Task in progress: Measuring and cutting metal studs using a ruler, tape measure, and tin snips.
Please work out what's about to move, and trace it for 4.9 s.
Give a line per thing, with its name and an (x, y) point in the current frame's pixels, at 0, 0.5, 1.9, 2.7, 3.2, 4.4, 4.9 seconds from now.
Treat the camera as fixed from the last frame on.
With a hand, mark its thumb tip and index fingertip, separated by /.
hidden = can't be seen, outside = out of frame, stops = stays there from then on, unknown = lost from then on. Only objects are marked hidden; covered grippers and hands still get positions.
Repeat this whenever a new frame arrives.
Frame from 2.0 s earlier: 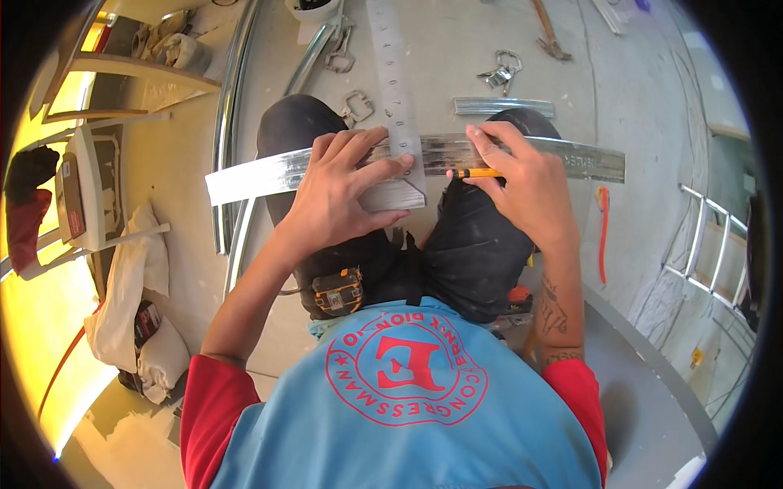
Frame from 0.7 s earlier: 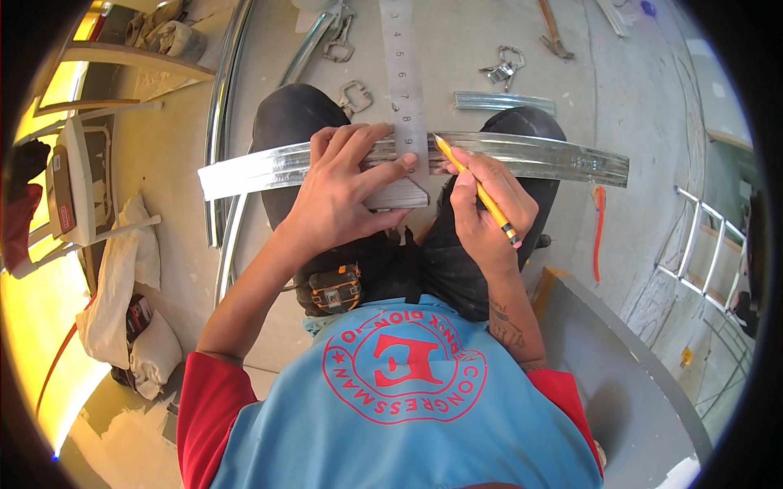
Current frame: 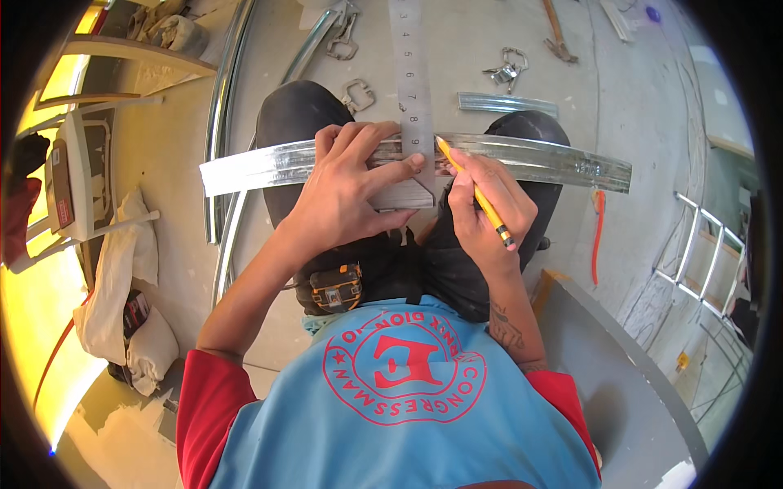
long silver metal stud: (428, 154) (427, 153) (472, 149) (464, 142) (437, 149) (487, 39) (543, 15)
metal try square ruler: (415, 112) (414, 113) (429, 97) (528, 168) hidden hidden hidden
yellow pencil: (476, 192) (476, 191) (447, 190) (517, 180) hidden hidden hidden
yellow and black tin snips: hidden hidden (566, 242) (566, 242) hidden (642, 235) (553, 224)
left hand: (398, 207)/(416, 161) (400, 206)/(418, 160) (393, 219)/(410, 138) (379, 191)/(361, 105) (386, 171)/(388, 120) (451, 72)/(429, 9) (537, 62)/outside
right hand: (463, 172)/(458, 149) (463, 171)/(457, 148) (435, 186)/(433, 204) (523, 173)/(515, 176) (494, 234)/(512, 239) (582, 245)/(604, 206) (510, 207)/(540, 177)

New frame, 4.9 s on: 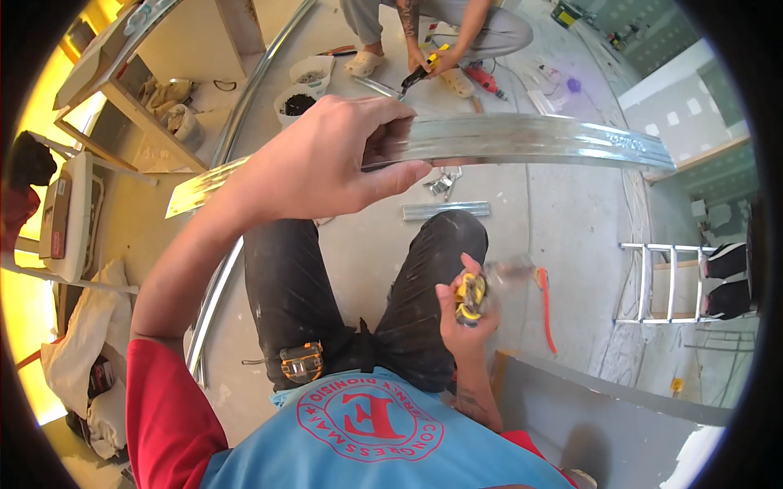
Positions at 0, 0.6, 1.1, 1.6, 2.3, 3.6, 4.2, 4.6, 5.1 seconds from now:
long silver metal stud: (422, 139) (431, 150) (414, 155) (424, 169) (422, 180) (414, 180) (425, 201) (428, 209) (447, 192)
yellow and black tin snips: (475, 291) (450, 259) (423, 247) (429, 248) (434, 251) (433, 258) (434, 265) (437, 270) (437, 262)
left hand: (416, 171)/(406, 116) (414, 177)/(397, 136) (405, 181)/(384, 151) (412, 194)/(389, 163) (421, 195)/(396, 189) (356, 205)/(391, 166) (345, 219)/(404, 175) (347, 227)/(410, 180) (373, 217)/(412, 165)
right hand: (438, 285)/(459, 257) (421, 292)/(433, 253) (399, 292)/(422, 236) (399, 290)/(427, 231) (400, 296)/(427, 239) (411, 294)/(430, 295) (401, 293)/(425, 272) (405, 297)/(428, 288) (411, 283)/(433, 278)

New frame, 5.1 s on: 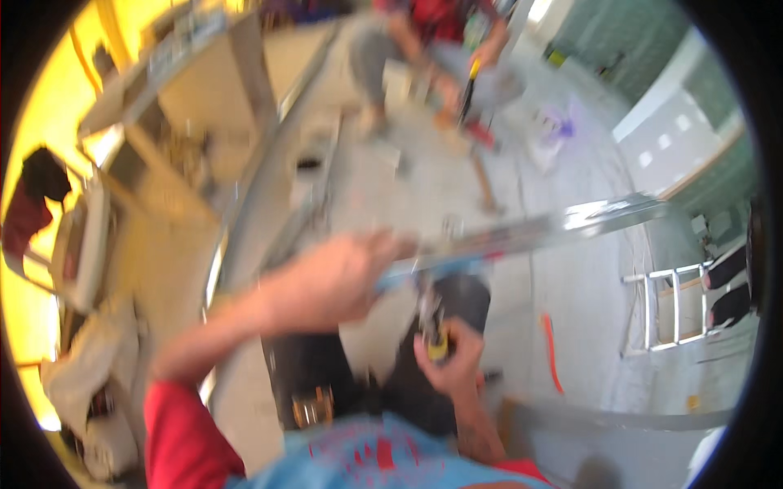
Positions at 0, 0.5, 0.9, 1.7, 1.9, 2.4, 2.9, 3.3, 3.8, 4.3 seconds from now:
long silver metal stud: (434, 257) (387, 182) (306, 124) (426, 154) (389, 185) (408, 191) (400, 204) (400, 208) (400, 216) (395, 230)
yellow and black tin snips: (432, 318) (403, 250) (357, 277) (428, 256) (439, 268) (419, 273) (402, 276) (403, 276) (407, 279) (410, 285)
left hand: (371, 282)/(403, 236) (361, 284)/(337, 249) (366, 195)/(358, 168) (390, 194)/(358, 143) (381, 208)/(367, 152) (389, 218)/(373, 171) (395, 229)/(366, 189) (393, 231)/(368, 194) (395, 238)/(367, 206) (395, 248)/(375, 234)
right hand: (409, 338)/(429, 332) (385, 290)/(395, 304) (351, 268)/(338, 298) (408, 281)/(423, 268) (406, 285)/(421, 268) (394, 299)/(416, 265) (380, 309)/(401, 261) (379, 314)/(401, 258) (381, 317)/(403, 262) (392, 322)/(402, 284)

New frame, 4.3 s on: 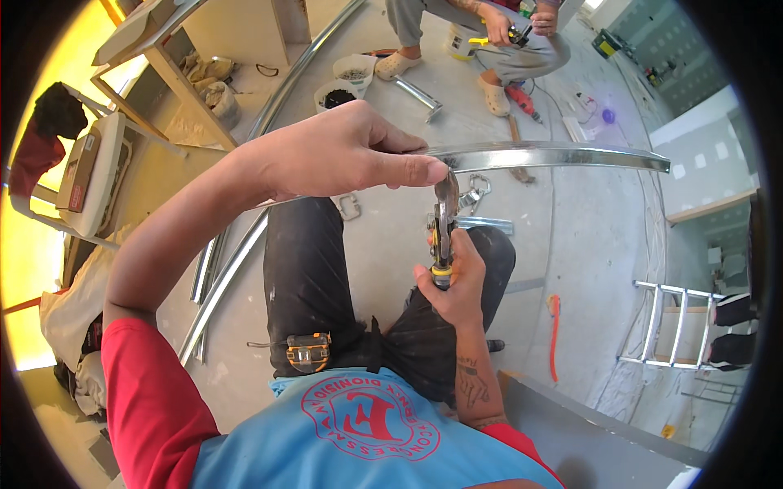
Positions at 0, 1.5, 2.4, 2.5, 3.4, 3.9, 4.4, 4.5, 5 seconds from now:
long silver metal stud: (447, 160) (450, 171) (375, 111) (372, 136) (361, 150) (362, 162) (365, 189) (364, 188) (359, 191)
yellow and black tin snips: (443, 230) (458, 242) (412, 225) (451, 199) (430, 254) (410, 250) (415, 254) stops
left hand: (447, 176)/(420, 163) (367, 183)/(423, 134) (363, 142)/(342, 110) (356, 157)/(337, 127) (349, 175)/(349, 128) (347, 187)/(357, 129) (344, 207)/(369, 151) (347, 204)/(373, 146) (341, 213)/(371, 128)
right hand: (417, 266)/(435, 227) (422, 264)/(444, 243) (393, 254)/(433, 226) (416, 222)/(462, 199) (415, 297)/(419, 283) (400, 301)/(403, 271) (399, 296)/(407, 259) (400, 294)/(408, 258) (405, 291)/(415, 265)

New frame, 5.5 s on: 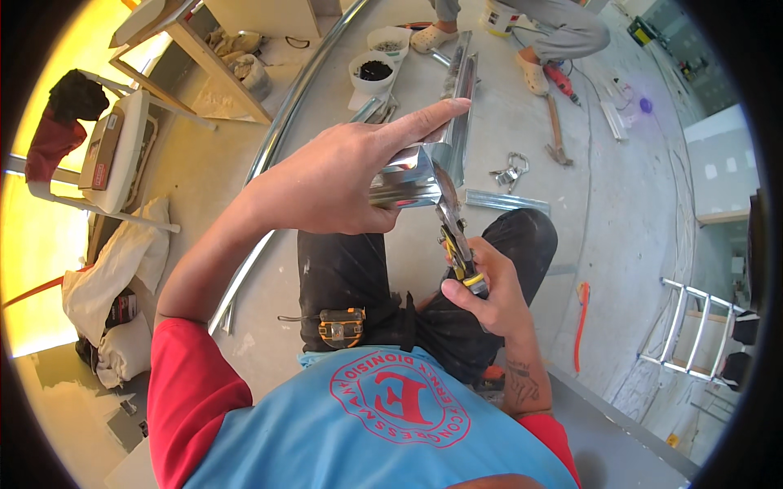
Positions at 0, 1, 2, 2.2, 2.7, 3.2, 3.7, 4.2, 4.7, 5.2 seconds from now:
long silver metal stud: (404, 181) (404, 185) (405, 199) (406, 203) (398, 203) (430, 189) (393, 156) (394, 215) (404, 185) (424, 180)
short silver metal stud piece: hidden hidden hidden hidden hidden (462, 115) (476, 178) stops
yellow and black tin snips: (455, 235) (460, 228) (462, 233) (460, 238) (456, 239) (580, 261) (569, 312) (504, 252) (510, 273) (516, 301)
left hand: (380, 203)/(458, 102) (386, 206)/(458, 100) (396, 222)/(469, 120) (395, 226)/(467, 130) (392, 225)/(439, 150) (412, 199)/(473, 155) (422, 192)/(455, 185) (416, 222)/(432, 188) (436, 161)/(414, 141) (466, 177)/(464, 156)
right hand: (441, 285)/(448, 245) (444, 275)/(455, 246) (449, 281)/(467, 262) (445, 284)/(464, 266) (447, 280)/(475, 271) (572, 293)/(548, 254) (569, 307)/(556, 307) (482, 287)/(471, 295) (488, 288)/(480, 297) (493, 296)/(486, 306)

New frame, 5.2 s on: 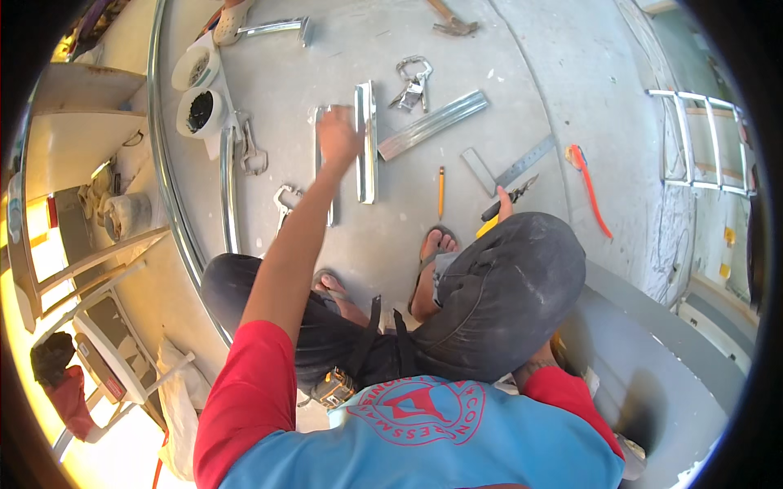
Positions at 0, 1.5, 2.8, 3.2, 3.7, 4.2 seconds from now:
short silver metal stud piece: (433, 125) (477, 79) (536, 98) (528, 107) (491, 122) (378, 89)
yellow and black tin snips: (504, 205) (488, 215) stops
left hand: (364, 123)/(346, 104) (399, 43)/outside (313, 121)/(293, 94) (312, 123)/(291, 96) (318, 129)/(302, 109) (382, 151)/(341, 104)
right hand: (477, 216)/(477, 226) (509, 175)/(555, 109) (456, 185)/(546, 169) (453, 192)/(539, 164) (461, 115)/(493, 126) (385, 247)/(424, 160)

